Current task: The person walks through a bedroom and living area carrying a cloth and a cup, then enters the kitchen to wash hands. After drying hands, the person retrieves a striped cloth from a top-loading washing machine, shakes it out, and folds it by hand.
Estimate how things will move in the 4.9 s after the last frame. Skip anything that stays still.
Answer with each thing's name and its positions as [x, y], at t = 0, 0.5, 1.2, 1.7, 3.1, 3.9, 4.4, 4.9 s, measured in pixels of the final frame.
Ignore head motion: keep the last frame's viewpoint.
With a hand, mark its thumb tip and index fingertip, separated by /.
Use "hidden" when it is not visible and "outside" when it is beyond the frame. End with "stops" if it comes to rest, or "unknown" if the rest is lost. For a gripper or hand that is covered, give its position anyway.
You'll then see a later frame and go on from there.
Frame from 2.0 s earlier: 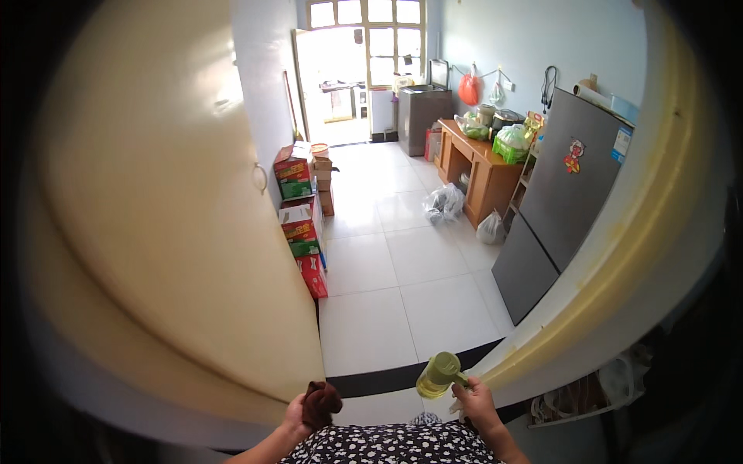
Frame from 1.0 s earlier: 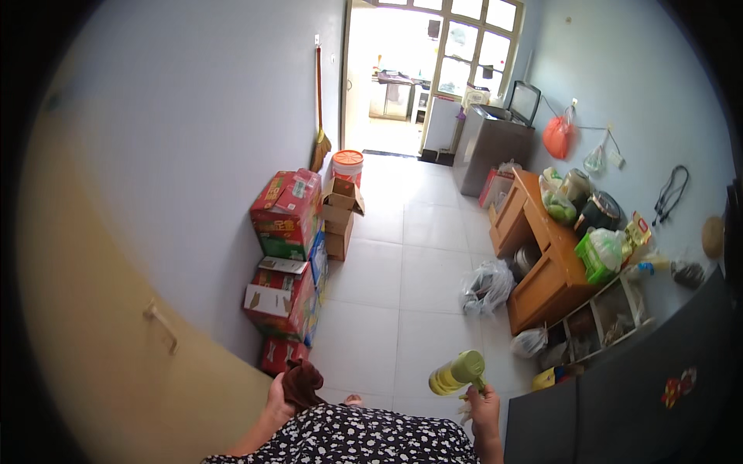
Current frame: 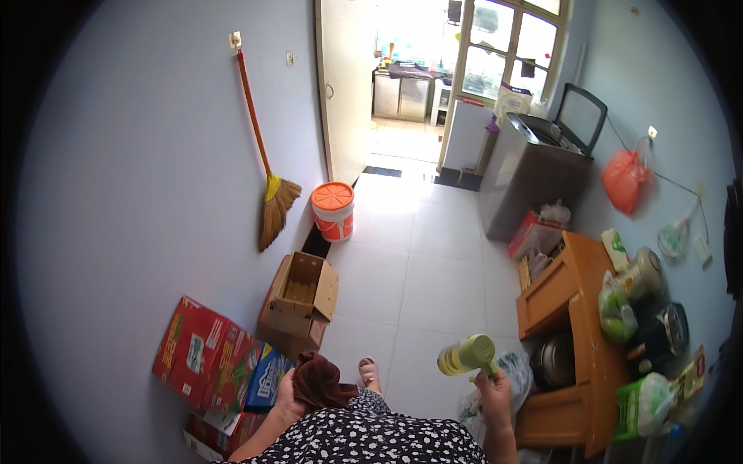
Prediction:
dark brown cloth: [320, 382] [370, 240] [367, 187] [379, 134] [395, 99] [416, 90] [440, 91] [466, 95]
green-lidded oil dispenser cup: [467, 356] [468, 232] [443, 137] [428, 117] [432, 85] [453, 84] [465, 88] [489, 89]
crumpled white tissue: [460, 421] [477, 263] [453, 152] [435, 127] [432, 90] [447, 88] [458, 90] [482, 92]
left hand: [300, 362]/[315, 359] [365, 208]/[378, 206] [358, 163]/[366, 159] [376, 114]/[383, 112] [395, 86]/[399, 87] [419, 80]/[422, 81] [444, 81]/[447, 82] [470, 86]/[472, 87]
right hand: [479, 373]/[479, 375] [479, 244]/[479, 245] [450, 142]/[450, 146] [433, 121]/[433, 123] [434, 88]/[435, 90] [452, 86]/[453, 88] [464, 90]/[465, 92] [487, 91]/[488, 93]

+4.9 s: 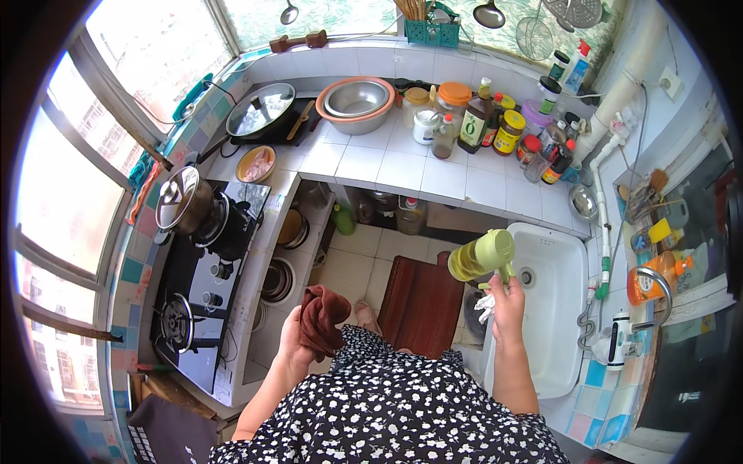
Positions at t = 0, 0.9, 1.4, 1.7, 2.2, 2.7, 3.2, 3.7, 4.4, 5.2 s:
dark brown cloth: [323, 320] [356, 211] [395, 163] [409, 157] stops
green-lidded oil dispenser cup: [482, 256] [501, 154] stops
crumpled white tissue: [485, 306] [501, 185] [508, 202] [457, 169] [400, 138] [395, 139] [437, 205] [521, 380] [505, 420] hidden
left hand: [304, 304]/[320, 300] [347, 177]/[359, 173] [391, 129]/[400, 130] [418, 147]/[420, 148] [407, 130]/[412, 135] [400, 124]/[406, 132] [458, 201]/[455, 214] [539, 377]/[535, 381] [510, 409]/[539, 398] [513, 355]/[512, 357]
right hand: [495, 276]/[493, 270] [504, 165]/[504, 169] [516, 183]/[516, 185] [474, 159]/[468, 155] [392, 147]/[410, 126] [440, 127]/[433, 126] [479, 202]/[470, 197] [537, 381]/[536, 363] [508, 434]/[507, 422] [538, 399]/[537, 394]

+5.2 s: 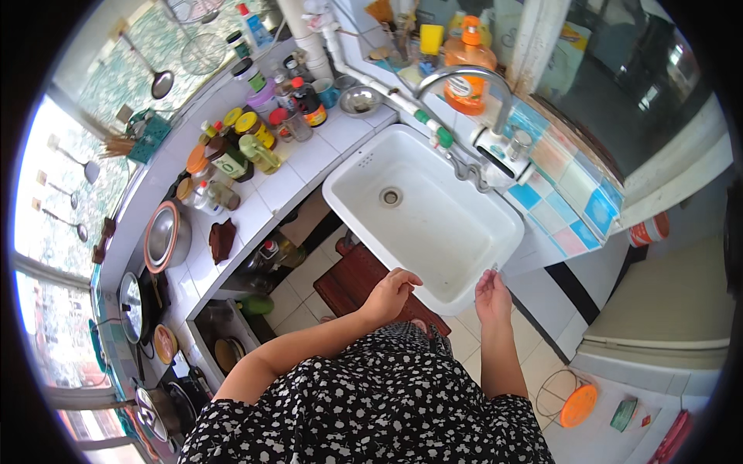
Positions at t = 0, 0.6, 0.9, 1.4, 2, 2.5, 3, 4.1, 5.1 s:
dark brown cloth: [222, 240] [222, 240] [222, 240] [222, 240] [222, 240] [222, 240] [222, 240] [320, 159] [379, 144]
small clear bottle with red cap: [221, 194] [221, 194] [221, 194] [225, 191] [228, 200] [191, 217] stops
left hand: [411, 283]/[416, 283] [236, 287]/[240, 282] [226, 294]/[229, 290] [209, 255]/[211, 251] [219, 204]/[222, 206] [201, 257]/[205, 249] [200, 266]/[205, 258] [233, 239]/[240, 235] [241, 221]/[248, 220]
right hand: [499, 274]/[492, 273] [294, 255]/[294, 253] [243, 233]/[246, 216] [229, 206]/[229, 177] [236, 214]/[233, 187] [196, 229]/[194, 207] [200, 231]/[199, 206] [316, 175]/[323, 152] [381, 143]/[392, 132]

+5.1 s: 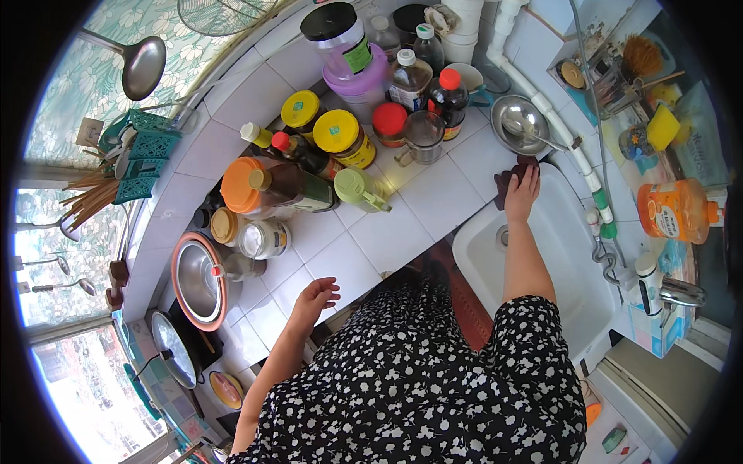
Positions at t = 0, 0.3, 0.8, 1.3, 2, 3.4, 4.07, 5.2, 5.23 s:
dark brown cloth: [513, 182] [489, 228] [482, 278] [536, 362] [552, 374] [561, 397] [603, 463] [692, 362] [692, 359]
left hand: [329, 291]/[334, 281] [332, 295]/[338, 285] [343, 334]/[350, 323] [389, 345]/[394, 333] [535, 378]/[547, 339] [573, 384]/[572, 368] outside/[622, 462] [700, 351]/[701, 344] [699, 348]/[702, 341]
right hand: [513, 177]/[528, 166] [471, 237]/[487, 221] [486, 310]/[490, 292] [535, 376]/[545, 363] [558, 367]/[560, 353] [567, 401]/[574, 386] outside/[592, 458] [695, 369]/[693, 361] [695, 363]/[692, 355]

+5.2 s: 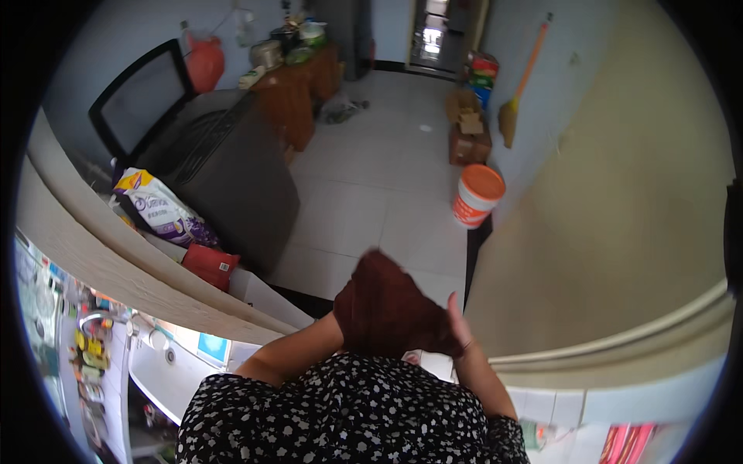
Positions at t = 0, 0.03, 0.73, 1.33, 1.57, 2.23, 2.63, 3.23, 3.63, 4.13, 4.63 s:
dark brown cloth: [392, 311] [389, 308] [372, 225] [354, 143] [353, 118] [313, 97] [299, 90] [273, 76] [279, 79] stops
left hand: [386, 283]/[390, 269] [391, 279]/[393, 264] [321, 201]/[321, 197] [301, 96]/[297, 97] [325, 88]/[320, 86] [297, 70]/[299, 73] [288, 60]/[285, 56] [277, 64]/[275, 62] [273, 52]/[266, 52] [265, 54]/[257, 56] [255, 70]/[243, 76]
right hand: [467, 289]/[423, 297] [452, 286]/[415, 294] [404, 175]/[399, 177] [389, 88]/[386, 86] [383, 75]/[382, 73] [321, 59]/[321, 62] [296, 60]/[295, 59] [285, 51]/[282, 52] [271, 50]/[262, 55] [246, 53]/[236, 60] [240, 72]/[230, 84]

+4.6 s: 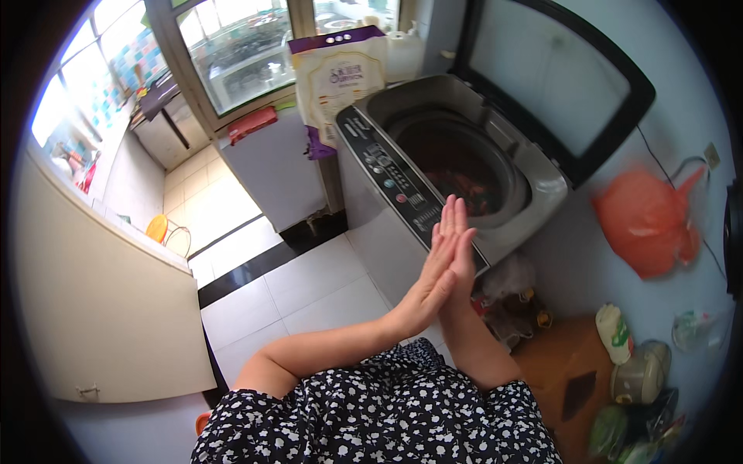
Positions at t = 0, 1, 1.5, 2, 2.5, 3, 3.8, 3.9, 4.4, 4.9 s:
chrome faucet handle: hidden hidden hidden [283, 84] [283, 84] [283, 84] [277, 75] [276, 73] [274, 66] [274, 66]
left hand: [449, 269]/[459, 235] [150, 231]/[155, 225] [139, 207]/[139, 210] [151, 144]/[153, 146] [183, 102]/[184, 103] [224, 74]/[225, 74] [276, 49]/[276, 50] [284, 49]/[283, 50] [308, 51]/[312, 60] [311, 64]/[317, 71]
right hand: [477, 232]/[457, 203] [178, 190]/[172, 194] [173, 166]/[169, 172] [176, 119]/[171, 125] [225, 90]/[223, 88] [291, 80]/[287, 74] [273, 93]/[272, 86] [272, 95]/[272, 87] [307, 69]/[313, 66] [310, 67]/[321, 67]

